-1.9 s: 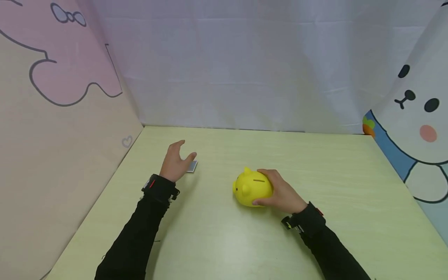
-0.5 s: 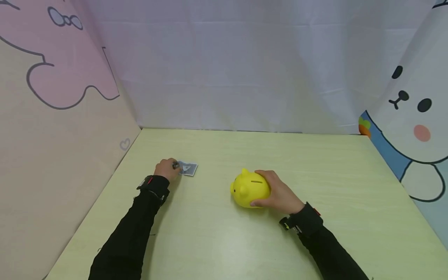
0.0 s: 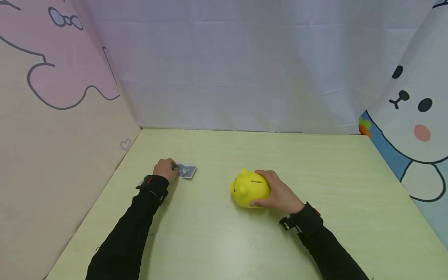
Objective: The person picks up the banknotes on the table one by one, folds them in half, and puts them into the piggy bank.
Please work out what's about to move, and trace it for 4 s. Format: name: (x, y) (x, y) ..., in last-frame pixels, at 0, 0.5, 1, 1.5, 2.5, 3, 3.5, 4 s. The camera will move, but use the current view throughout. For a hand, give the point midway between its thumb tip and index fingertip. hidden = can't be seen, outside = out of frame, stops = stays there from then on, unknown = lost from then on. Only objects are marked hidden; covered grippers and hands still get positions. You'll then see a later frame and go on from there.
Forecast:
gray-blue toy banknote: (185, 170) (184, 170) (183, 168) (189, 164) (229, 157) (244, 159) (246, 160) (248, 160)
left hand: (176, 168) (172, 168) (168, 159) (179, 158) (214, 156) (226, 158) stops
right hand: (252, 188) (252, 188) (251, 188) (252, 186) (258, 161) (256, 157) (261, 159) (263, 160)

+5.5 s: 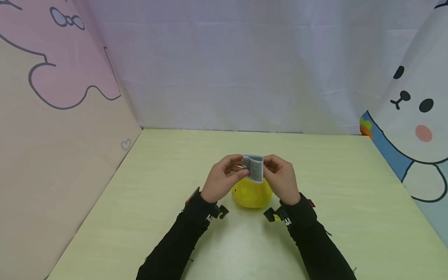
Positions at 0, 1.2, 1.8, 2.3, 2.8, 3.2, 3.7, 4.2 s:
left hand: (245, 165) (242, 164) (241, 165) (238, 162) (242, 166) (244, 167) (248, 170) (251, 172)

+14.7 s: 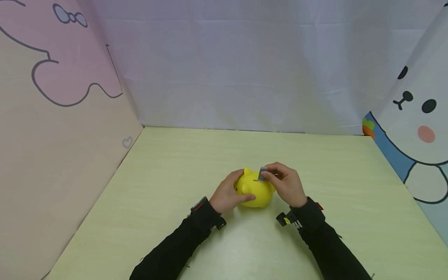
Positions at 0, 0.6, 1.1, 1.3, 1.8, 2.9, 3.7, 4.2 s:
right hand: (262, 173) (259, 175) (258, 178) (258, 180) (261, 176) (259, 181) stops

